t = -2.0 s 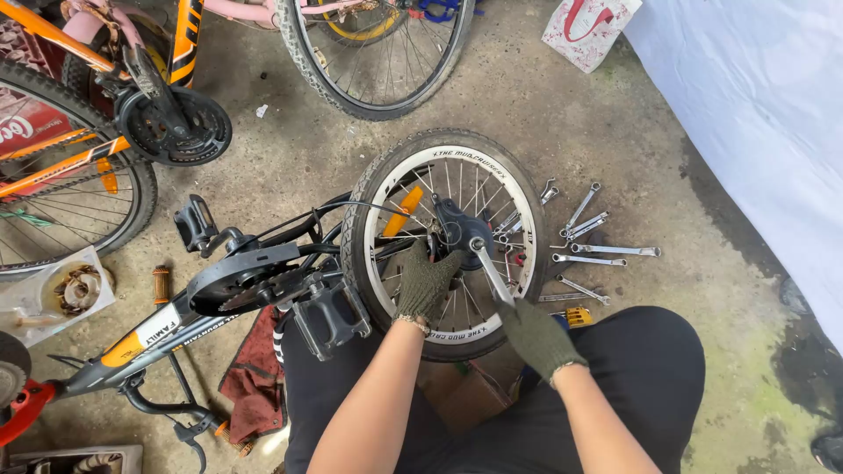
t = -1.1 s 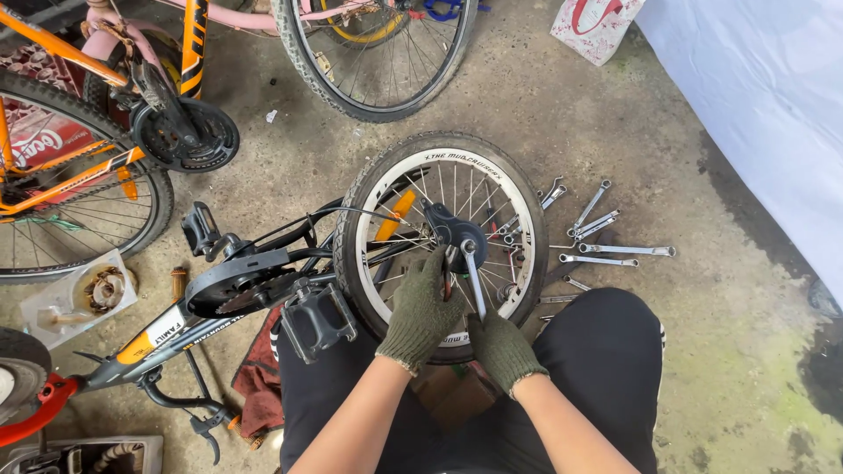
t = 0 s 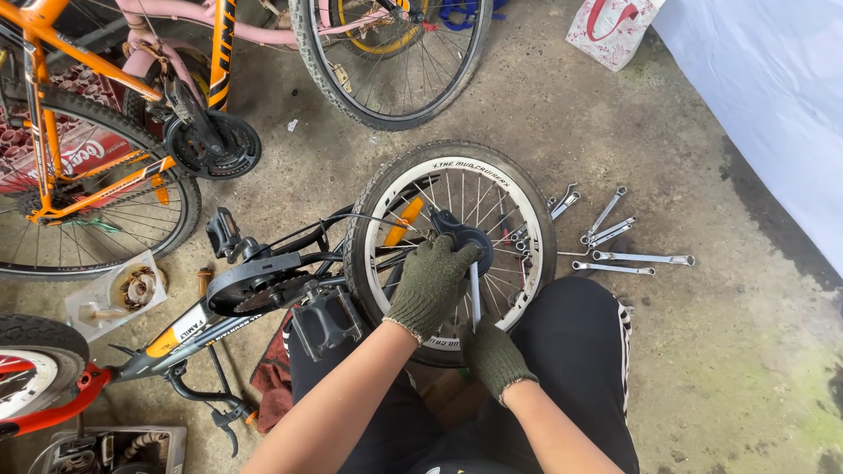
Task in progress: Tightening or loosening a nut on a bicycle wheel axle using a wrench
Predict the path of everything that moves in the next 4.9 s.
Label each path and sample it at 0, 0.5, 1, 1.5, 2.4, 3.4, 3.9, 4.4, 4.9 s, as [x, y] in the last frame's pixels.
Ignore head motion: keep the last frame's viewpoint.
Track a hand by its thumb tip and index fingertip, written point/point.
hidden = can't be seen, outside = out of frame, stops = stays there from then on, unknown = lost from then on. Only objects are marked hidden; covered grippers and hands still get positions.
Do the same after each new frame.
large silver combination wrench: [476, 295] [475, 296] [464, 303] [475, 299] [463, 302] [458, 284] stops
red and black handled pliers: hidden hidden hidden hidden hidden [464, 276] [476, 283] [481, 286] [483, 286]
left hand: [462, 271]/[470, 252] [454, 268]/[457, 260] [461, 267]/[456, 258] [459, 273]/[456, 257] [471, 262]/[455, 267] [460, 291]/[462, 266] [455, 313]/[462, 283] [450, 314]/[446, 295] [454, 305]/[449, 296]
right hand: [465, 328]/[475, 337] [466, 331]/[474, 334] [445, 345]/[469, 312] [472, 341]/[478, 336] [455, 312]/[458, 309] [465, 276]/[449, 282] [458, 295]/[474, 298] [454, 308]/[492, 268] [477, 302]/[491, 291]

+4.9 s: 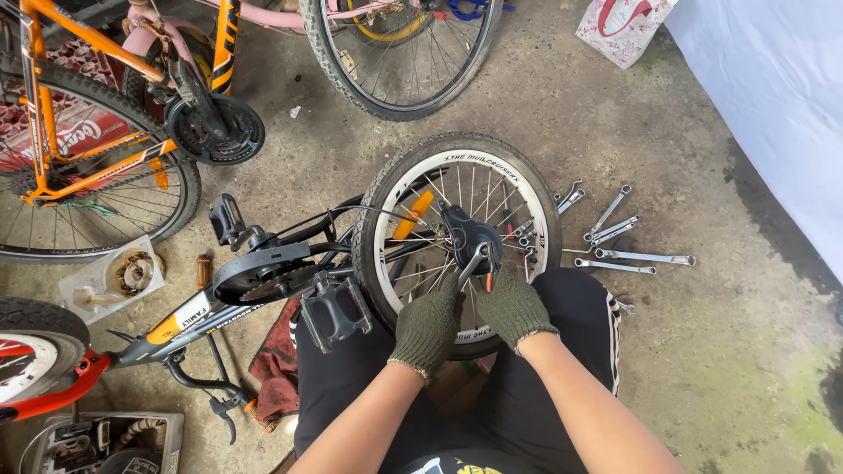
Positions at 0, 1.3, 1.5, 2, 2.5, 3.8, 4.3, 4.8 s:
large silver combination wrench: [462, 279] [458, 219] [460, 213] [480, 213] [483, 228] [474, 193] [484, 200] [499, 217]
small white-rimmed bicycle wheel: [457, 246] [459, 240] [459, 241] [461, 238] [458, 235] [446, 232] stops
left hand: [462, 297]/[457, 288] [446, 209]/[445, 195] [465, 200]/[451, 179] [473, 183]/[474, 167] [493, 151]/[480, 151] [506, 250]/[509, 270] [503, 254]/[506, 278] [495, 254]/[496, 278]
right hand: [484, 295]/[498, 284] [484, 291]/[501, 279] [482, 291]/[503, 277] [488, 279]/[510, 271] [496, 291]/[505, 279] [497, 308]/[495, 253] [514, 211]/[485, 183] [510, 210]/[499, 197]

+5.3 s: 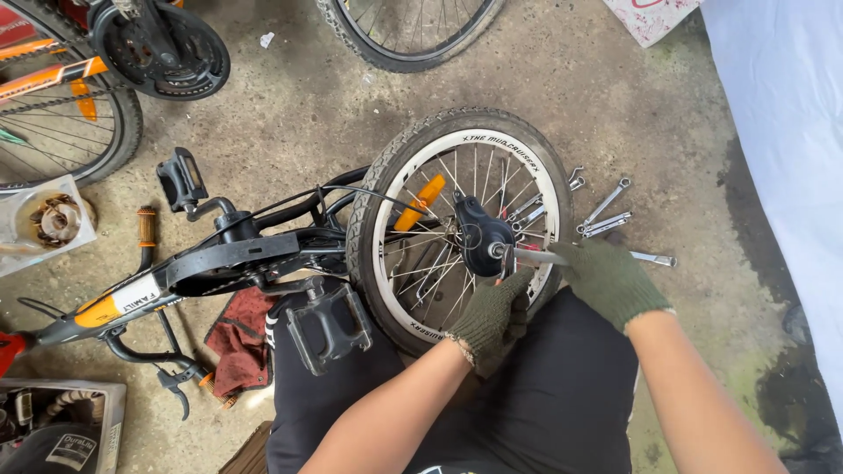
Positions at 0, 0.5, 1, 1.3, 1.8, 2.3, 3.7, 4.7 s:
large silver combination wrench: [543, 257] [534, 297] [545, 278] [541, 275] [528, 299] [525, 300] [530, 210] [448, 215]
left hand: [524, 266]/[517, 291] [501, 267]/[520, 292] [495, 264]/[518, 285] [506, 264]/[518, 285] [493, 265]/[511, 284] [520, 268]/[514, 295] [522, 279]/[518, 303] [518, 281]/[515, 301]
right hand: [565, 270]/[555, 250] [531, 318]/[535, 282] [566, 299]/[550, 269] [562, 293]/[548, 264] [529, 314]/[530, 284] [523, 318]/[533, 291] [542, 208]/[540, 176] [431, 223]/[441, 217]

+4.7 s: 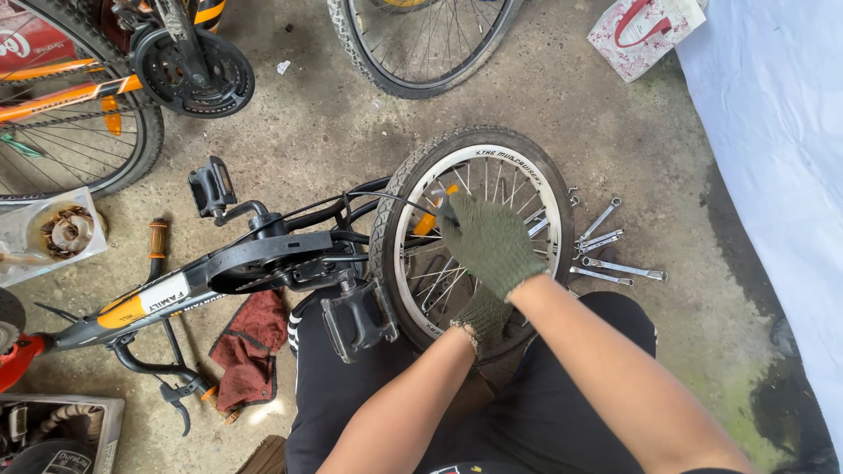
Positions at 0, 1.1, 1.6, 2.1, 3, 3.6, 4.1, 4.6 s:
large silver combination wrench: [464, 215] [477, 267] [485, 215] [530, 203] [544, 218] [555, 241] [539, 255] [528, 279]
left hand: [522, 281]/[521, 298] [527, 280]/[526, 298] [513, 271]/[518, 292] [518, 270]/[527, 292] [520, 281]/[532, 302] [508, 278]/[521, 302] [506, 273]/[514, 297] [515, 273]/[515, 294]
right hand: [447, 223]/[455, 219] [430, 278]/[436, 258] [468, 202]/[477, 205] [527, 164]/[533, 166] [557, 179]/[564, 180] [568, 220]/[603, 198] [538, 261]/[547, 253] [528, 295]/[536, 295]

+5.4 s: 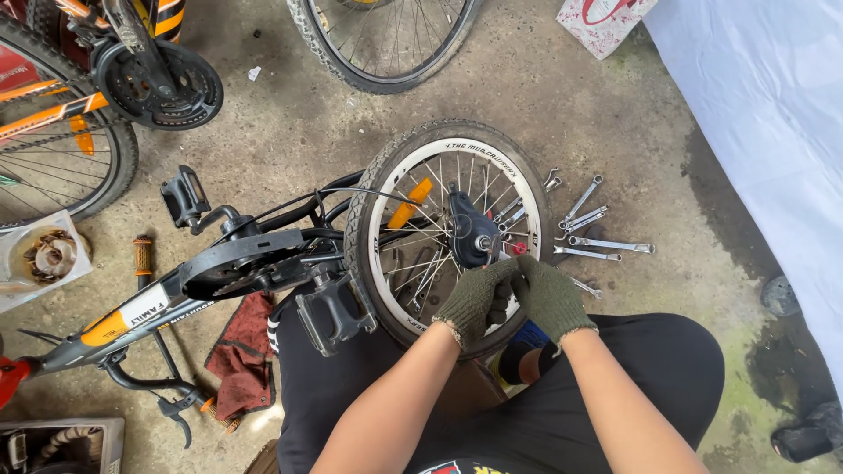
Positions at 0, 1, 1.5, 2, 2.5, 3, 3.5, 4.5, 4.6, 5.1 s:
red and black handled pliers: [493, 261] [493, 262] [497, 282] [485, 270] [442, 258] [442, 248] [445, 251] [454, 246] [453, 248] [461, 248]
left hand: [483, 253]/[500, 276] [492, 255]/[503, 277] [504, 263]/[517, 280] [509, 284]/[500, 299] [460, 253]/[454, 251] [471, 239]/[449, 233] [477, 251]/[446, 239] [500, 236]/[443, 225] [502, 246]/[445, 229] [502, 240]/[452, 231]
right hand: [515, 276]/[519, 270] [515, 265]/[526, 263] [511, 262]/[521, 261] [503, 266]/[514, 262] [504, 263]/[511, 265] [494, 268]/[507, 272] [505, 263]/[515, 254] [540, 266]/[544, 257] [539, 260]/[544, 255] [560, 249]/[557, 249]

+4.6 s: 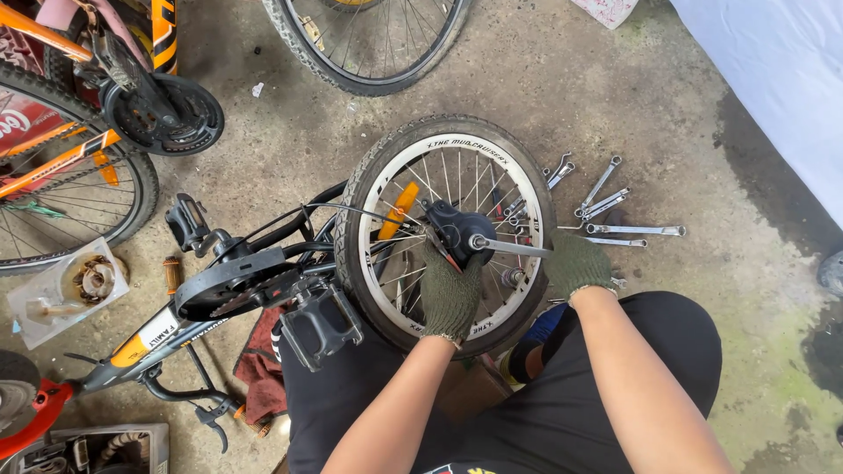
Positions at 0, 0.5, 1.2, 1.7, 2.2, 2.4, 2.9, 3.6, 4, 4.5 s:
large silver combination wrench: [524, 250] [527, 248] [522, 225] [497, 182] [551, 196] [556, 214] [543, 226] [532, 209] [536, 232] [544, 258]
small white-rimmed bicycle wheel: [445, 236] [450, 235] [446, 231] [452, 227] [449, 234] [450, 242] stops
left hand: [490, 247]/[436, 232] [487, 241]/[442, 235] [477, 257]/[447, 233] [477, 254]/[450, 224] [474, 261]/[442, 235] [482, 260]/[444, 234] [476, 257]/[434, 237] [482, 256]/[439, 236] [478, 255]/[432, 237] [485, 253]/[435, 242]
right hand: [545, 255]/[553, 248] [566, 242]/[564, 242] [557, 195]/[563, 197] [499, 141]/[496, 156] [583, 163]/[560, 168] [593, 188]/[577, 190] [581, 203]/[569, 209] [563, 181]/[551, 191] [573, 215]/[558, 214] [574, 252]/[563, 249]

